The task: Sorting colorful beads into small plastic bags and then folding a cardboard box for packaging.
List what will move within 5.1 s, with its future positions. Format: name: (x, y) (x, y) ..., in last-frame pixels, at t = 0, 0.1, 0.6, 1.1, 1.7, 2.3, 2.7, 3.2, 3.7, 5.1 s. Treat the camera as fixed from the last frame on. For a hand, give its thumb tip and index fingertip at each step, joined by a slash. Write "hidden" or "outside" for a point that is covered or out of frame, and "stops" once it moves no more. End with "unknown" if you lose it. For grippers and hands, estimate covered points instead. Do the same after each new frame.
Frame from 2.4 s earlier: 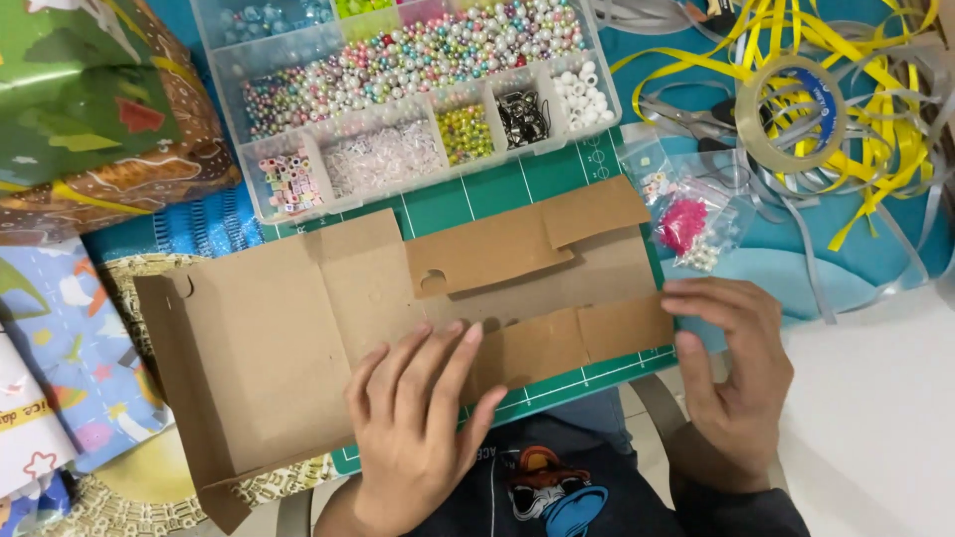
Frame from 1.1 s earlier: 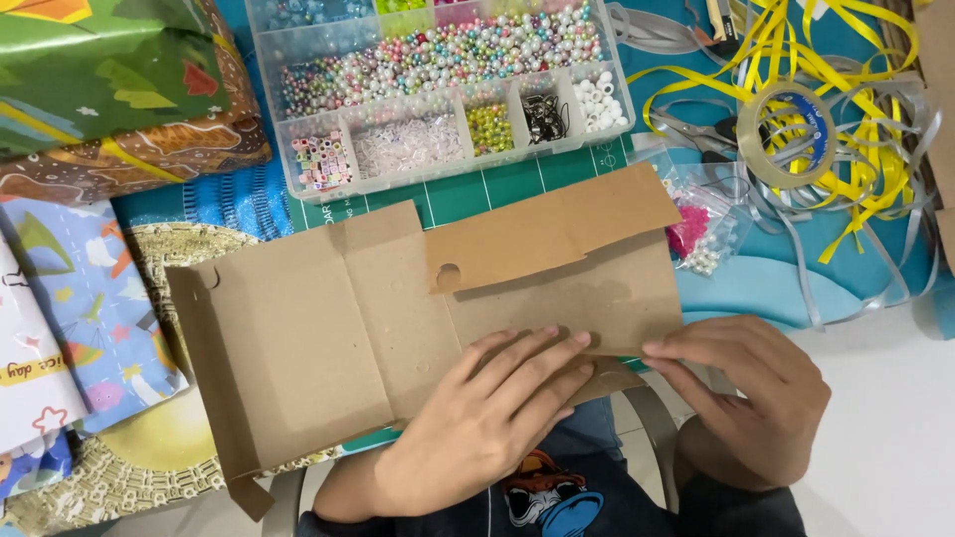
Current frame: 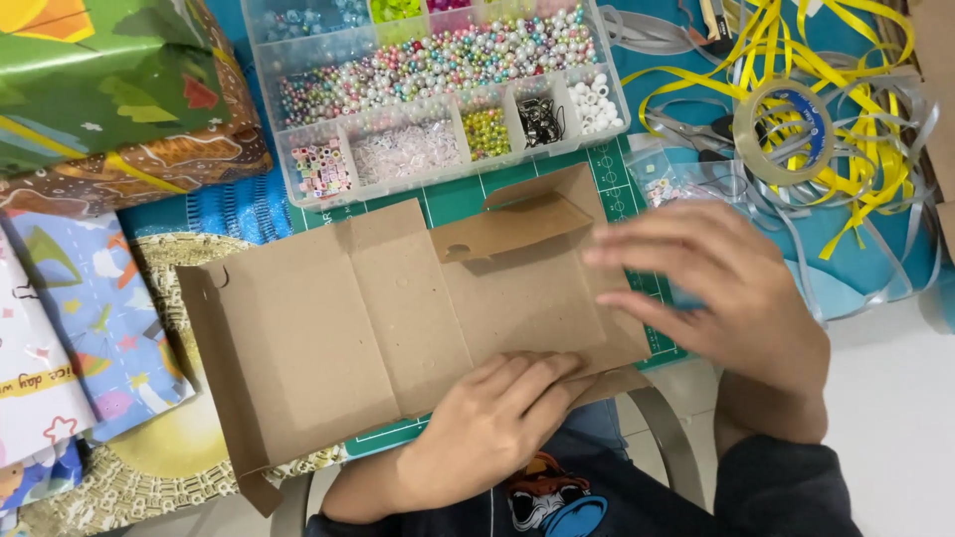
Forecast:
left hand: (575, 395)/(579, 373) (578, 397)/(582, 374) (559, 388)/(587, 363) (576, 393)/(599, 360) (575, 388)/(595, 359) (571, 389)/(582, 348) (546, 381)/(547, 366) (557, 375)/(560, 361) (566, 383)/(584, 356) (573, 399)/(617, 341)
right hand: (597, 311)/(593, 266) (572, 255)/(564, 190) (645, 162)/(606, 170) (573, 197)/(566, 180) (584, 198)/(614, 188) (680, 232)/(694, 154) (716, 358)/(708, 311) (645, 351)/(640, 340) (619, 358)/(621, 361) (615, 372)/(618, 382)

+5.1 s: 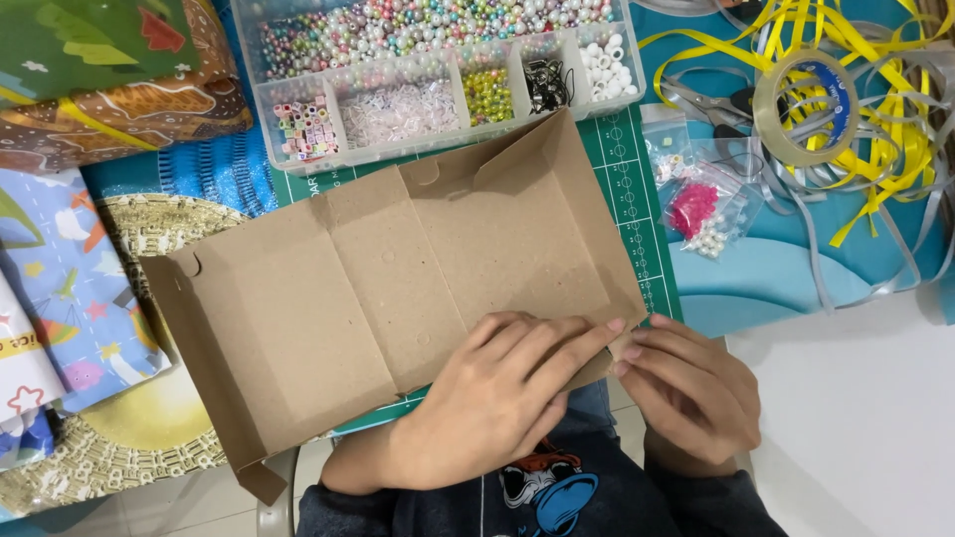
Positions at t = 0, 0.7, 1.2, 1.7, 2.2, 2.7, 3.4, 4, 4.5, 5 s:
brown cardboard box: (403, 283) (413, 283) (413, 279) (411, 271) (441, 276) (462, 268) stops
left hand: (569, 383)/(619, 326) (552, 395)/(546, 349) (515, 385)/(510, 368) (409, 387)/(387, 381) (461, 393)/(477, 389) (508, 381)/(501, 366) (518, 390)/(508, 354) (495, 375)/(520, 339) (506, 370)/(523, 340) (515, 375)/(523, 351)
right hand: (614, 357)/(616, 367) (609, 346)/(611, 316) (605, 332)/(607, 319) (538, 361)/(535, 369) (535, 379)/(539, 385) (540, 385)/(542, 389) (535, 387)/(541, 389) (536, 366)/(539, 383) (537, 369)/(537, 388) (536, 376)/(538, 387)

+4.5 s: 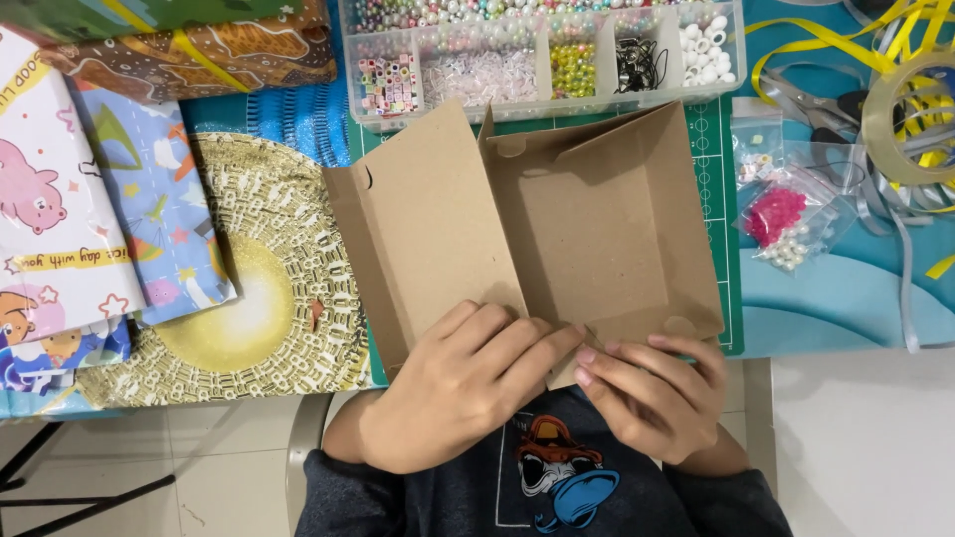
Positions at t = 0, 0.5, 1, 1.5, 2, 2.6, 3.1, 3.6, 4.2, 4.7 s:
brown cardboard box: (516, 242) (518, 241) (521, 237) (522, 241) (524, 242) (567, 231) (541, 243) (531, 249) (534, 242) (540, 242)
left hand: (554, 352)/(576, 324) (564, 358)/(574, 335) (558, 344)/(574, 323) (546, 348)/(570, 338) (587, 363)/(562, 345) (402, 418)/(423, 377) (388, 377)/(387, 370) (357, 369)/(361, 374) (394, 378)/(393, 367) (410, 400)/(418, 362)
right hand: (583, 357)/(581, 376) (582, 364)/(582, 375) (599, 356)/(611, 349) (591, 355)/(603, 342) (594, 353)/(602, 341) (610, 359)/(633, 337) (423, 365)/(408, 343) (445, 407)/(444, 397) stops

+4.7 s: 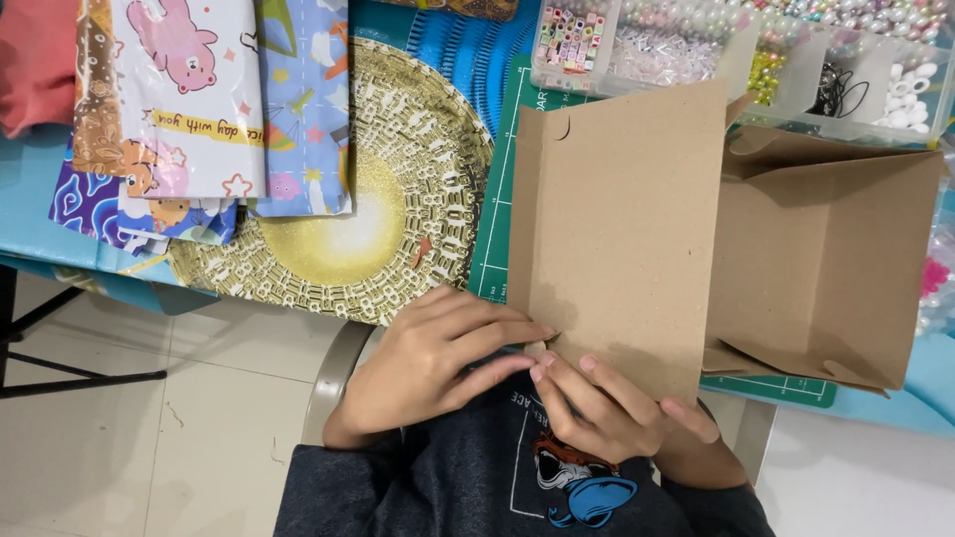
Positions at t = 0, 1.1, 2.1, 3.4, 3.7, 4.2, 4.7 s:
brown cardboard box: (713, 246) (716, 249) (742, 235) (834, 213) (817, 237) (752, 251) (781, 248)
left hand: (529, 367)/(544, 332) (532, 349)/(545, 335) (652, 413)/(649, 347) (732, 485)/(692, 338) (669, 393)/(683, 379) (634, 366)/(659, 358) (628, 388)/(632, 392)
right hand: (546, 378)/(545, 376) (749, 388)/(792, 372) (838, 371)/(861, 330) outside outside (795, 400)/(766, 394) (777, 358)/(808, 353)

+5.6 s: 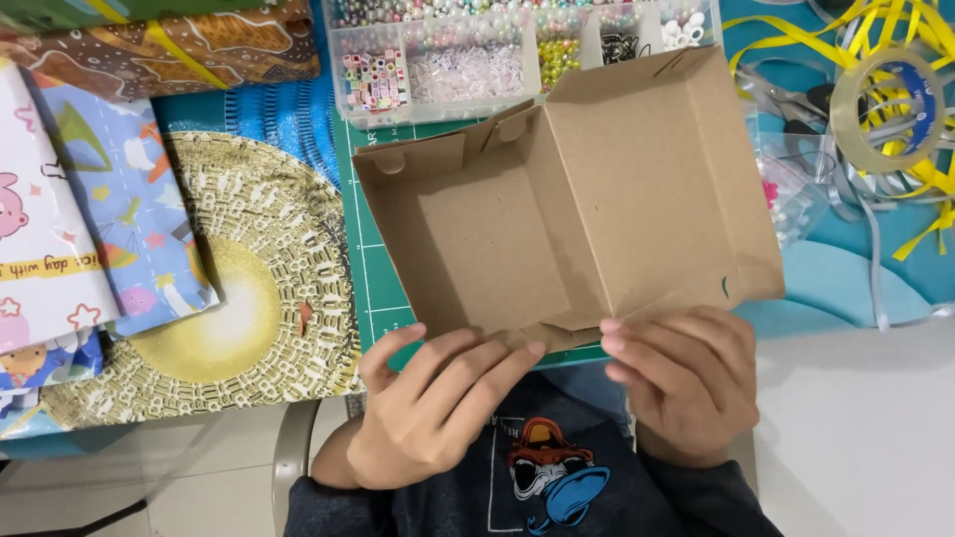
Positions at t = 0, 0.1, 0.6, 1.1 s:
brown cardboard box: (570, 212) (566, 214) (553, 219) (547, 219)
left hand: (506, 362)/(534, 341) (515, 352)/(538, 337) (548, 348)/(563, 323) (563, 346)/(559, 324)
right hand: (606, 357)/(612, 341) (590, 373)/(605, 354) (576, 347)/(585, 357) (585, 350)/(575, 359)

